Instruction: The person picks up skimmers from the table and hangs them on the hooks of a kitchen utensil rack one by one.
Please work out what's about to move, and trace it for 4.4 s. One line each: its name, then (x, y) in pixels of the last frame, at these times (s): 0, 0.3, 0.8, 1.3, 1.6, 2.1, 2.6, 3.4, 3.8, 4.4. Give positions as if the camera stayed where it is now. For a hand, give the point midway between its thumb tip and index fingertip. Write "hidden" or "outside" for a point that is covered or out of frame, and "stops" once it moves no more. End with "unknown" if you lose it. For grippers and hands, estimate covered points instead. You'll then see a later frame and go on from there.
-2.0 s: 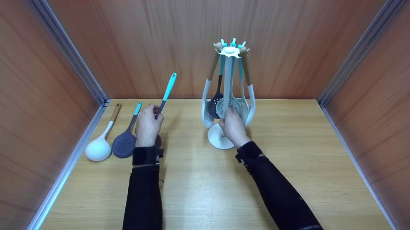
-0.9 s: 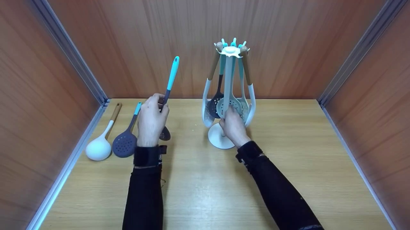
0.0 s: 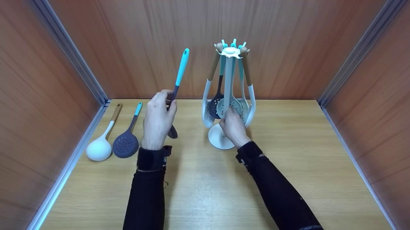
dark gray skimmer with turquoise handle: (174, 95) (179, 94) (186, 92) (192, 92) (194, 92) (195, 92) (196, 93) (197, 95) stops
left hand: (171, 97) (176, 97) (183, 95) (189, 95) (191, 94) (191, 94) (191, 95) (194, 96) (195, 97) (197, 98)

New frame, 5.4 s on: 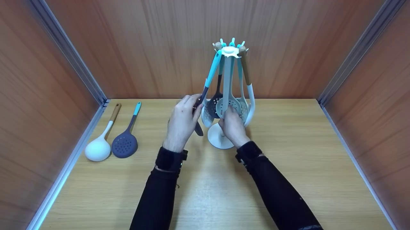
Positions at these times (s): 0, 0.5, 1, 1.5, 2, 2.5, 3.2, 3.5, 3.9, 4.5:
left hand: (199, 100) (201, 101) (203, 102) (202, 103) (196, 103) (186, 103) (173, 105) (168, 106) (160, 107) (152, 110)

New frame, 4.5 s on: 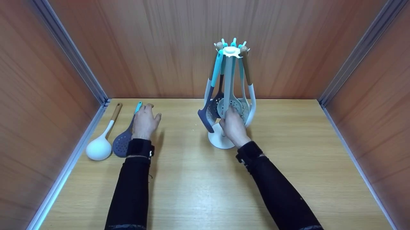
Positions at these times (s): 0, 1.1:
left hand: (153, 110) (141, 117)

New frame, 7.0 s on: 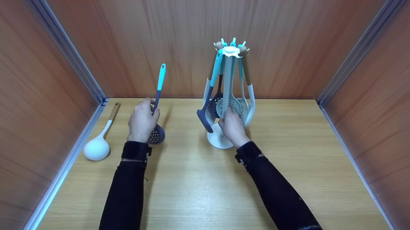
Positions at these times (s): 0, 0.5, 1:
dark gray skimmer with turquoise handle: (156, 107) (159, 104) (163, 103)
left hand: (152, 106) (155, 105) (160, 105)

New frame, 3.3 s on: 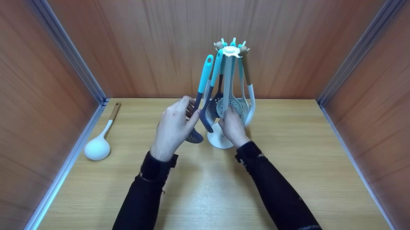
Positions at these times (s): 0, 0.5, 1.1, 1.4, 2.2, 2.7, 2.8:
dark gray skimmer with turquoise handle: (198, 102) (205, 103) (210, 100) stops
left hand: (194, 108) (202, 108) (206, 106) stops

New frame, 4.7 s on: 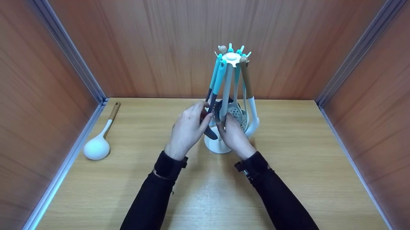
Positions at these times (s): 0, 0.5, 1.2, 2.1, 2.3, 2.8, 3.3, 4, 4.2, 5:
left hand: (208, 111) (207, 113) (202, 115) (178, 114) (174, 114) (163, 115) (152, 118) (135, 122) (131, 123) (117, 127)
right hand: (218, 120) (220, 119) (215, 126) (209, 139) (208, 142) (208, 147) (209, 150) (206, 159) (205, 161) (205, 165)

